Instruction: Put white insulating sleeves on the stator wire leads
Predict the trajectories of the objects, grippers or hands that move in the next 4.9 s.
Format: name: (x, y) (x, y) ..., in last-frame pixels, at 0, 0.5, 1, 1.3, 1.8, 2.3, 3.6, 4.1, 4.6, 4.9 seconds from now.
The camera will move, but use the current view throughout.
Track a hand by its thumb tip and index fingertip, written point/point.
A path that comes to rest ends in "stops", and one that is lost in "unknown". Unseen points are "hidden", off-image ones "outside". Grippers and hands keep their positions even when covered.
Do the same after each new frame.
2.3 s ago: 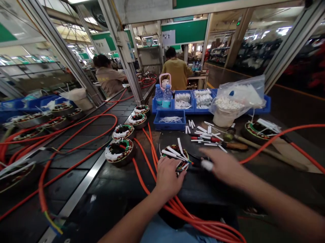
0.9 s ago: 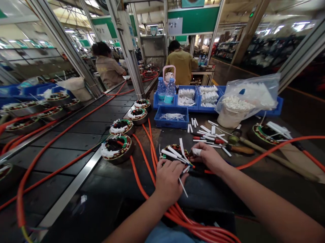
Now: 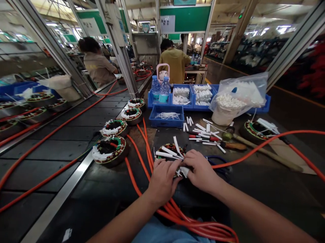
thin white cable tie: hidden hidden hidden hidden (201, 185) (195, 186) (185, 172) (184, 177) (182, 184) (185, 178)
left hand: (179, 176)/(181, 163) (178, 173)/(180, 168) (178, 172)/(184, 169) (180, 174)/(185, 167) (182, 175)/(183, 165) (177, 178)/(177, 165) (184, 173)/(180, 172) (188, 183)/(188, 178) (184, 183)/(178, 170) (183, 181)/(180, 167)
right hand: (187, 169)/(182, 170) (197, 141)/(194, 140) (238, 108)/(233, 106) (246, 102)/(243, 97) (237, 224)/(232, 220) (226, 220)/(218, 214) (188, 181)/(187, 177) unknown

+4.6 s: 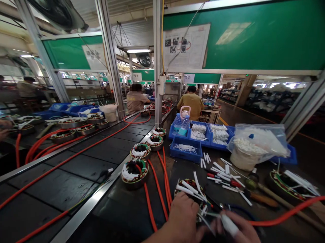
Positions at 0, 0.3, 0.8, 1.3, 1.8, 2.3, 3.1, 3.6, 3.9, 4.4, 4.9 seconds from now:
round wound stator with white-sleeved leads: (189, 196) (188, 196) (193, 198) (190, 188) (188, 185) (189, 186) (187, 187) (189, 190) stops
orange power cable: (279, 220) (279, 220) (303, 221) (264, 207) (252, 196) stops
left hand: (206, 228)/(199, 209) (205, 224)/(201, 204) (180, 210)/(187, 201) (191, 216)/(196, 191) (186, 207)/(184, 190) (190, 208)/(193, 185) (180, 200)/(181, 194) (190, 209)/(188, 200) (191, 211)/(187, 202) (189, 209)/(188, 201) (191, 207)/(191, 190)
right hand: (218, 220)/(214, 229) (198, 187)/(197, 195) (308, 227)/(293, 214) (206, 176)/(205, 178) (198, 207)/(194, 175) (203, 202)/(198, 178) (208, 209)/(194, 188) (210, 217)/(201, 191) (204, 202)/(196, 197) (207, 219)/(198, 210) (227, 181)/(221, 174)

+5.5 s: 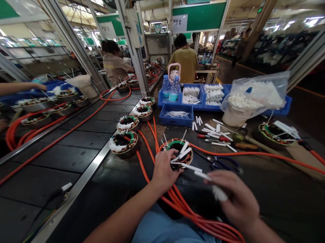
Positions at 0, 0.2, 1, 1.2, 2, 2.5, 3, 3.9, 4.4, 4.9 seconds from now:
short white insulating sleeve: (202, 175) (182, 177) (176, 170) (174, 168) (177, 167) (178, 166) (187, 163) hidden hidden hidden
left hand: (180, 168)/(177, 153) (180, 168)/(177, 153) (178, 170)/(180, 154) (178, 168)/(181, 155) (177, 164)/(181, 158) (177, 170)/(180, 153) (182, 163)/(181, 150) (182, 164)/(186, 160) (186, 173)/(188, 158) (184, 166)/(185, 156)
right hand: (215, 181)/(209, 174) (200, 198)/(188, 192) (188, 181)/(178, 172) (184, 175)/(175, 169) (173, 172)/(173, 171) (189, 176)/(182, 168) (202, 165)/(199, 153) (194, 162)/(185, 151) (191, 157)/(188, 159) (239, 114)/(235, 107)

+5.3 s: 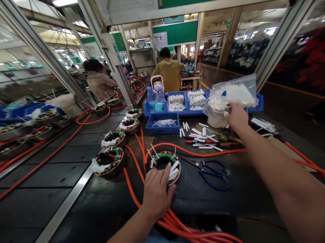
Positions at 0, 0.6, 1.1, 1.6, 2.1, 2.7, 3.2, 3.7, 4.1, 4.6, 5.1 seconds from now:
thin white cable tie: hidden (227, 108) (189, 201) (184, 192) (181, 174) (182, 178) (178, 171) hidden hidden hidden hidden
left hand: (173, 181)/(172, 165) (171, 180)/(174, 168) (172, 180)/(174, 166) (172, 180)/(174, 167) (171, 179)/(175, 169) (172, 180)/(178, 172) (171, 180)/(178, 172) (172, 180)/(174, 175) (179, 186)/(169, 177) (172, 194)/(167, 179) (168, 185)/(170, 171)
right hand: (228, 113)/(227, 107) (235, 106)/(233, 102) outside (205, 222)/(195, 219) (181, 187)/(186, 177) (182, 187)/(185, 178) (176, 180)/(182, 175) (174, 167)/(175, 170) (174, 173)/(173, 174) (172, 166)/(173, 170) (177, 153)/(175, 156)

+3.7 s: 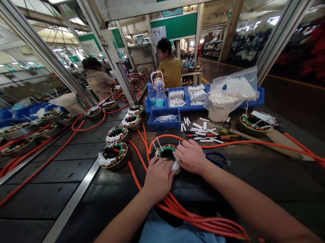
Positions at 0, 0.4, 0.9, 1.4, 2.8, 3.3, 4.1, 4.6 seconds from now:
left hand: (174, 170)/(176, 166) (181, 176)/(172, 168) (175, 183)/(169, 170) (171, 175)/(172, 163) (174, 176)/(173, 161) (172, 171)/(172, 157) stops
right hand: (176, 159)/(177, 161) (176, 164)/(176, 165) (174, 158)/(176, 162) (178, 146)/(177, 148) unknown

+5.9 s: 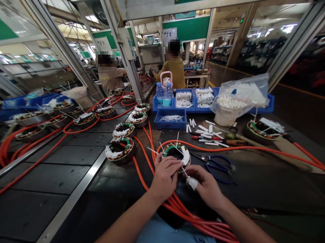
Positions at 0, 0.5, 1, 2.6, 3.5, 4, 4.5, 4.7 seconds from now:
clear plastic bag of white cable ties: (251, 91) (251, 91) (251, 91) (247, 87) (260, 57) (162, 96) outside outside
right hand: (188, 180)/(185, 171) (184, 175)/(182, 169) (184, 176)/(188, 177) (257, 90)/(257, 89) (289, 55)/(289, 52) (185, 63)/(180, 60) (30, 75)/(19, 65) (84, 77)/(78, 73)

